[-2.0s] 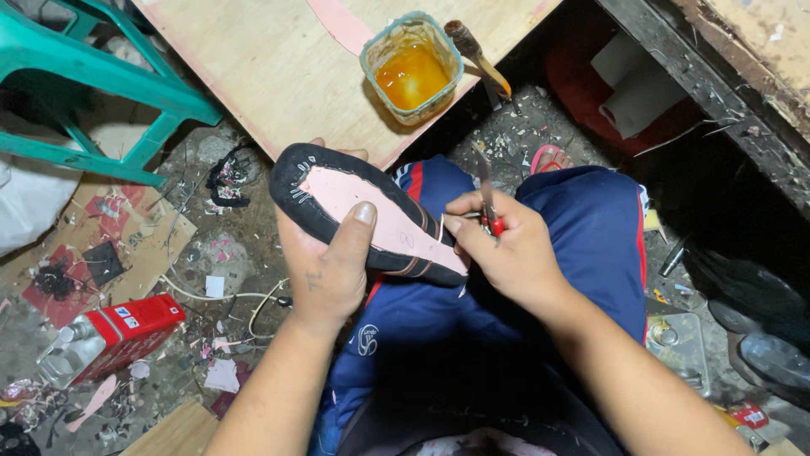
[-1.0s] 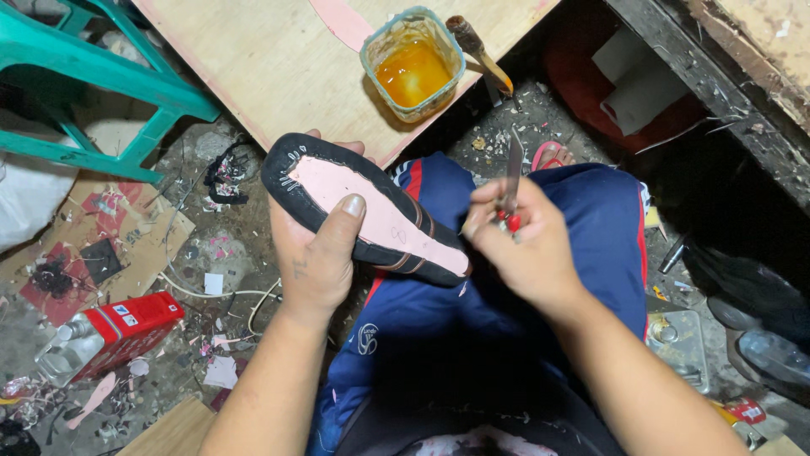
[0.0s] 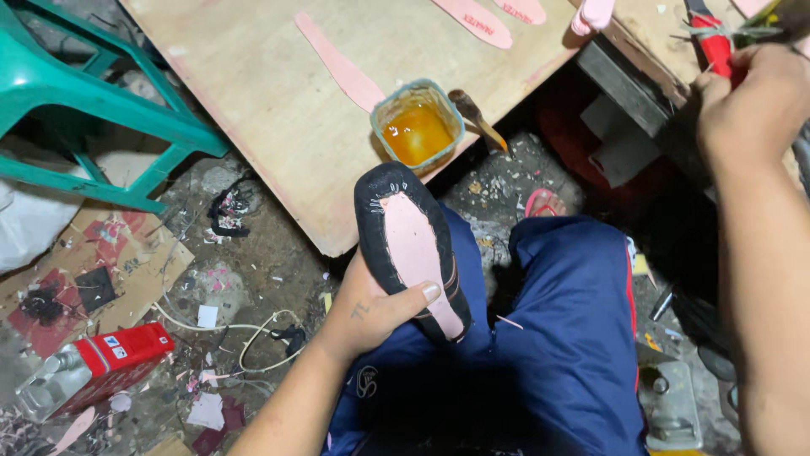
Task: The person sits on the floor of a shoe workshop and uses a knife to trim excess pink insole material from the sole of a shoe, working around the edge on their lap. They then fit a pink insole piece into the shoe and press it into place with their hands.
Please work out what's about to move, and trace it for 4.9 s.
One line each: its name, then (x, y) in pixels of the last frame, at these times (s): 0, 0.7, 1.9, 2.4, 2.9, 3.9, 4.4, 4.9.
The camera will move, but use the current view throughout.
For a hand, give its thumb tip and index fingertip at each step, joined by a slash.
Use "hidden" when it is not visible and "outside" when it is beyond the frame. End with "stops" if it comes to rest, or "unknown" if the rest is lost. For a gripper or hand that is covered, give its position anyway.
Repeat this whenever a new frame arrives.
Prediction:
black shoe with brown straps: (411, 251) (439, 253) hidden hidden hidden hidden hidden hidden
black shoe with brown straps: hidden hidden hidden hidden hidden (540, 292) (505, 285) (494, 287)
red-handled knife: (713, 44) (720, 72) stops
pink insole piece: (473, 19) (473, 19) (473, 19) (473, 19) (473, 19) (473, 19) (473, 19) (451, 5)
left hand: (428, 288)/(421, 231) (446, 269)/(428, 208) unknown
right hand: (712, 96)/(733, 80) (564, 328)/(516, 267) unknown

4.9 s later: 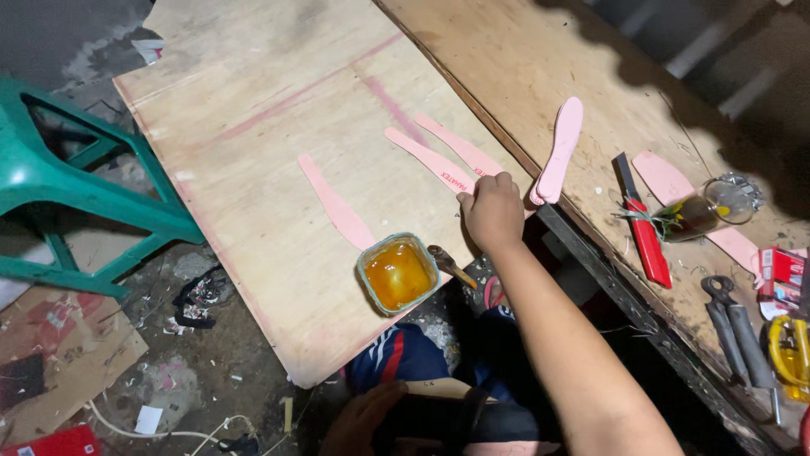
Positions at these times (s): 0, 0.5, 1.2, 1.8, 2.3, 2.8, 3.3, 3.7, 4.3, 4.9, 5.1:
black shoe with brown straps: (462, 424) (476, 420) (476, 436) (473, 436) (474, 436) (477, 430) (476, 430) (477, 431) (468, 441) (486, 431) (480, 427)
pink insole piece: (432, 160) (508, 285) (489, 437) (486, 435) (481, 436) (482, 437) (477, 433) (475, 436) (463, 453) (479, 427) (473, 419)
left hand: (406, 444)/(400, 390) (420, 412)/(423, 370) (420, 440)/(420, 382) (418, 440)/(418, 383) (418, 437)/(418, 383) (419, 427)/(417, 385) (417, 429)/(414, 385) (416, 434)/(415, 387) outside/(418, 403) (442, 419)/(420, 375) (436, 414)/(420, 374)
right hand: (463, 195)/(479, 192) (586, 341)/(572, 313) (567, 443)/(560, 426) (564, 443)/(558, 427) (558, 445)/(553, 429) (563, 446)/(568, 428) (558, 440)/(567, 434) (550, 447)/(560, 416) outside/(501, 407) (566, 441)/(584, 392) outside

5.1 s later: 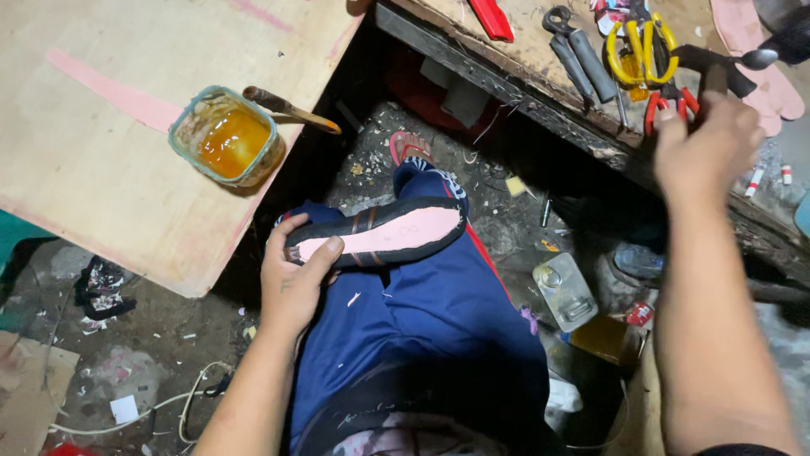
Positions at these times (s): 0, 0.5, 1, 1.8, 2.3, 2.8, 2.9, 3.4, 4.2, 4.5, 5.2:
black shoe with brown straps: (377, 234) (372, 230) (369, 234) (374, 231) (370, 231) (375, 229) (368, 237) (379, 230) (409, 241) (396, 260) (321, 282)
red-handled knife: (490, 18) (490, 18) (490, 18) (490, 18) (490, 18) (490, 18) (490, 18) (490, 18) (490, 18) (490, 18) outside
pink insole piece: (380, 237) (374, 231) (369, 236) (371, 231) (369, 228) (381, 226) (364, 233) (392, 227) (430, 248) (405, 262) (327, 284)
wooden-handled cobbler's hammer: (715, 86) (684, 132) (462, 242) (396, 239) (455, 253) (377, 246) (404, 250) (347, 257) (704, 83) (707, 97) hidden
left hand: (337, 244)/(313, 221) (331, 236)/(309, 224) (330, 236)/(308, 224) (337, 230)/(317, 218) (328, 229)/(313, 219) (313, 226)/(314, 214) (308, 230)/(312, 218) (337, 265)/(317, 221) (414, 269)/(400, 221) (418, 274)/(400, 196) (299, 242)/(298, 216)
right hand: (666, 126)/(697, 107) (667, 174)/(680, 148) (466, 272)/(465, 235) (424, 275)/(421, 226) (437, 285)/(448, 239) (415, 283)/(412, 234) (409, 277)/(406, 234) (377, 284)/(368, 235) (679, 109)/(710, 90) (580, 68)/(595, 47) (510, 29)/(498, 31)

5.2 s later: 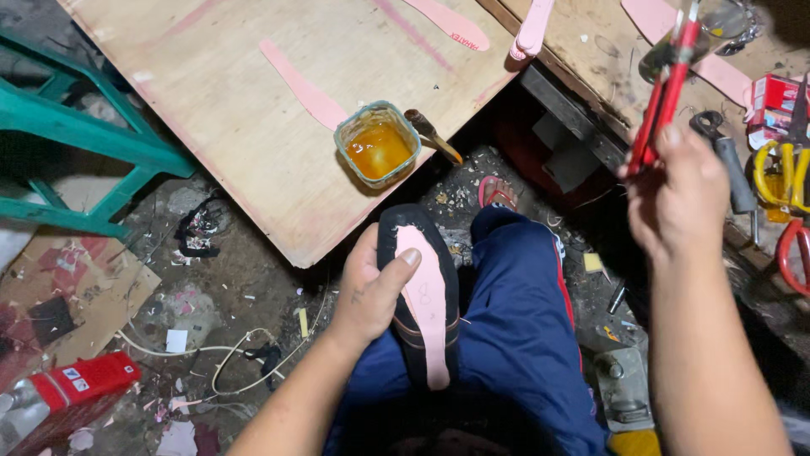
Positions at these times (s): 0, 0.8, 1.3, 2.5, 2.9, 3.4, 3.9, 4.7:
black shoe with brown straps: (420, 298) (379, 284) (365, 281) (378, 284) (380, 285) (377, 283) (410, 303) (430, 294)
red-handled knife: (671, 82) (442, 307) (408, 325) (410, 313) (424, 319) (469, 338) (498, 267) (562, 279)
pink insole piece: (425, 301) (392, 277) (380, 273) (395, 275) (398, 277) (396, 277) (435, 297) hidden
left hand: (415, 256)/(418, 233) (353, 298)/(337, 215) (356, 323)/(323, 233) (392, 326)/(343, 248) (393, 327)/(349, 251) (380, 324)/(345, 242) (429, 354)/(404, 266) (458, 348)/(432, 259)
right hand: (669, 128)/(651, 125) (462, 336)/(455, 288) (434, 352)/(419, 307) (435, 339)/(418, 293) (447, 343)/(429, 300) (481, 352)/(459, 322) (444, 292)/(454, 278) (474, 313)/(499, 281)

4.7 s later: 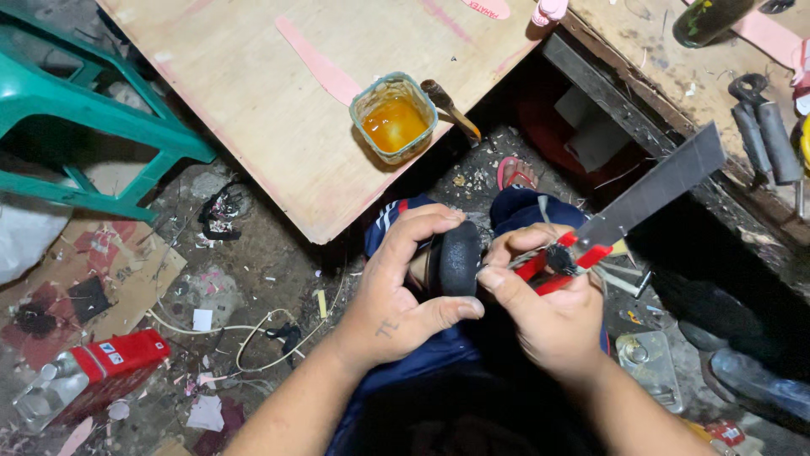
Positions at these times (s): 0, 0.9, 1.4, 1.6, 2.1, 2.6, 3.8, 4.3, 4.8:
black shoe with brown straps: (449, 261) (408, 246) (412, 250) (429, 263) (451, 289) (458, 293) stops
red-handled knife: (589, 243) (468, 297) (508, 318) (563, 291) (539, 267) (497, 248) (499, 257) (503, 259) (533, 260)
pink insole piece: hidden (428, 237) (432, 240) (450, 264) (456, 300) (462, 306) stops
left hand: (478, 315)/(451, 225) (428, 275)/(382, 206) (436, 293)/(389, 213) (444, 316)/(414, 226) (413, 193)/(474, 209) (425, 200)/(482, 214) (435, 211)/(493, 218) (437, 209)/(490, 212) (428, 203)/(490, 215)
right hand: (494, 283)/(520, 250) (480, 326)/(465, 281) (520, 347)/(506, 312) (533, 331)/(528, 278) (548, 291)/(535, 258) (508, 269)/(497, 229) (513, 286)/(500, 246) (520, 285)/(504, 245) (537, 289)/(536, 246)

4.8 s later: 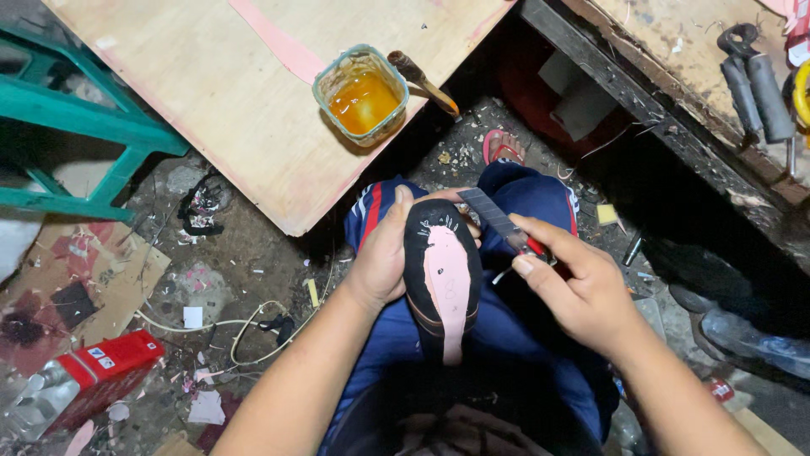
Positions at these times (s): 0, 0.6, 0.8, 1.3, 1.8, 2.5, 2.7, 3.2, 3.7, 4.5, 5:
black shoe with brown straps: (443, 279) (450, 285) (447, 281) (462, 283) (518, 273) (454, 260) (453, 266) (456, 263) stops
red-handled knife: (516, 237) (485, 240) (498, 242) (564, 240) (616, 210) (545, 277) (479, 285) (477, 290) (470, 283) (461, 270) (477, 274)
pink insole piece: (447, 289) (458, 295) (453, 292) (471, 296) (521, 281) (454, 262) (455, 272) (460, 268) (459, 265) (461, 258) (460, 258)
left hand: (402, 184)/(470, 193) (412, 193)/(481, 205) (406, 191)/(476, 200) (430, 195)/(487, 205) (484, 353)/(467, 264) (397, 292)/(387, 234) (400, 298)/(393, 245) (414, 264)/(394, 235) (414, 261)/(393, 233) (415, 254)/(397, 230) (416, 250)/(398, 226)
right hand: (522, 267)/(519, 222) (500, 267)/(488, 225) (513, 274)/(502, 230) (520, 269)/(545, 237) (579, 224)/(596, 210) (553, 307)/(550, 257) (505, 337)/(488, 295) (499, 325)/(486, 290) (495, 314)/(480, 281) (485, 301)/(473, 270) (499, 303)/(489, 275)

